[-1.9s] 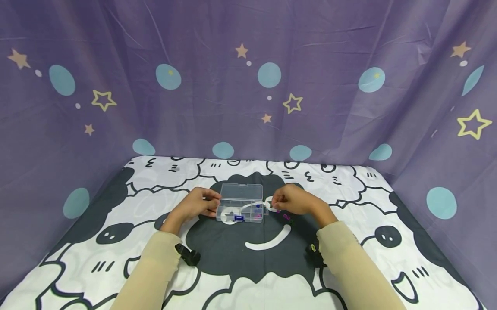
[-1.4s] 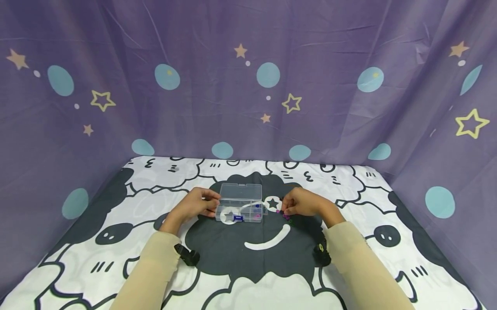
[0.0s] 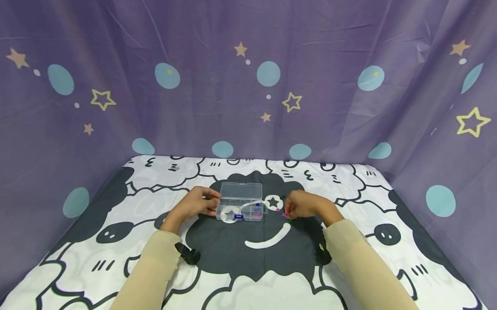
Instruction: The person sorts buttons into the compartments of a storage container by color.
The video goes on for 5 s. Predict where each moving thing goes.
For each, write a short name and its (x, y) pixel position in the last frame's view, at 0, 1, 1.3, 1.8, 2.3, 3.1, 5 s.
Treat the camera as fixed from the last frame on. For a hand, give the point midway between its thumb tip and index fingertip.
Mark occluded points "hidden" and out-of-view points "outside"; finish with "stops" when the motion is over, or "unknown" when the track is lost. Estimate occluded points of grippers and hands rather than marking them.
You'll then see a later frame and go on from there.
pink button: (287, 215) (289, 209) (288, 207) (281, 204) (276, 204) (264, 208) hidden
right hand: (283, 218) (287, 210) (285, 208) (280, 204) (272, 203) (260, 207) (270, 207)

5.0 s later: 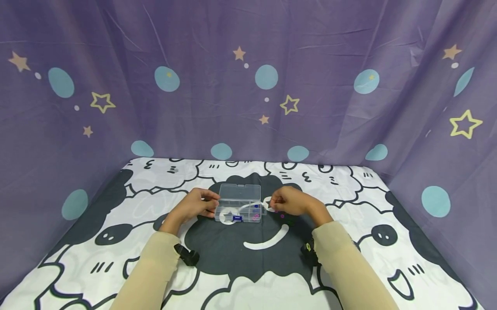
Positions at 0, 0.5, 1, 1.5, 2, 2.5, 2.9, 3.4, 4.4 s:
pink button: (276, 212) (276, 212) (278, 211) (277, 211) (276, 206) (275, 203) (269, 202) (263, 205) (255, 210)
right hand: (269, 208) (272, 208) (272, 211) (272, 212) (272, 205) (271, 202) (266, 202) (259, 206) (250, 210)

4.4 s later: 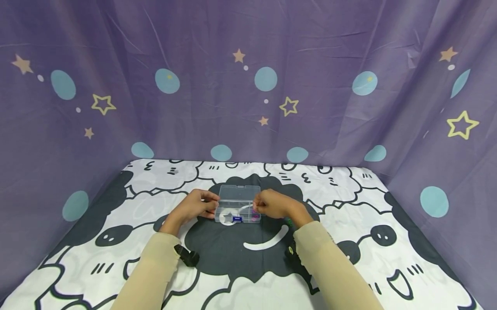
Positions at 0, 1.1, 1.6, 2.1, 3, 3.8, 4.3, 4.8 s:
pink button: (282, 217) (282, 217) (282, 217) (282, 217) (282, 216) (281, 212) (276, 207) (268, 207)
right hand: (250, 210) (263, 207) (273, 210) (277, 214) (277, 218) (277, 212) (271, 208) (263, 209)

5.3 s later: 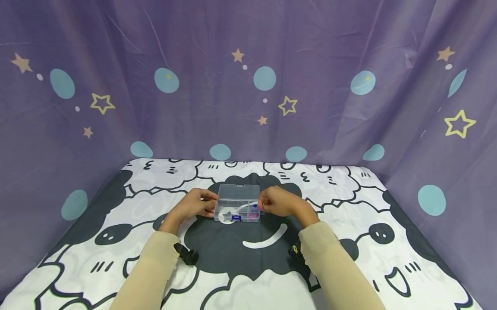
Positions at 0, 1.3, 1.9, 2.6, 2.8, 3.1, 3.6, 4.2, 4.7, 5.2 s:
red button: hidden hidden (303, 209) (303, 209) (303, 209) (303, 209) (304, 208) (297, 203) (286, 201) (275, 200)
right hand: (255, 209) (271, 203) (292, 204) (299, 208) (299, 209) (300, 209) (301, 207) (293, 203) (281, 201) (270, 200)

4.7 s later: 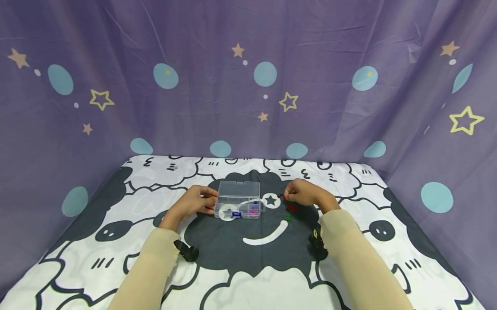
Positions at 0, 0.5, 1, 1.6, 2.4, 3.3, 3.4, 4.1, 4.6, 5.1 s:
red button: (286, 198) (275, 198) (266, 198) (255, 199) (245, 201) (246, 205) stops
right hand: (281, 198) (271, 198) (261, 197) (251, 199) (240, 199) (255, 193) (258, 193) (271, 190) (278, 193) (277, 195)

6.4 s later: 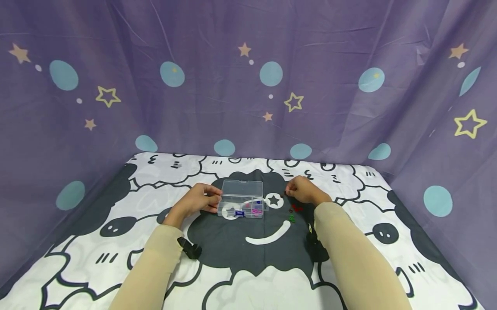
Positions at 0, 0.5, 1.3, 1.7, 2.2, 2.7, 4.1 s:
dark brown button: (287, 193) (283, 190) (268, 195) (262, 196) (256, 199) (251, 203) hidden
right hand: (282, 194) (277, 191) (263, 193) (257, 197) (252, 199) (247, 202) (267, 196)

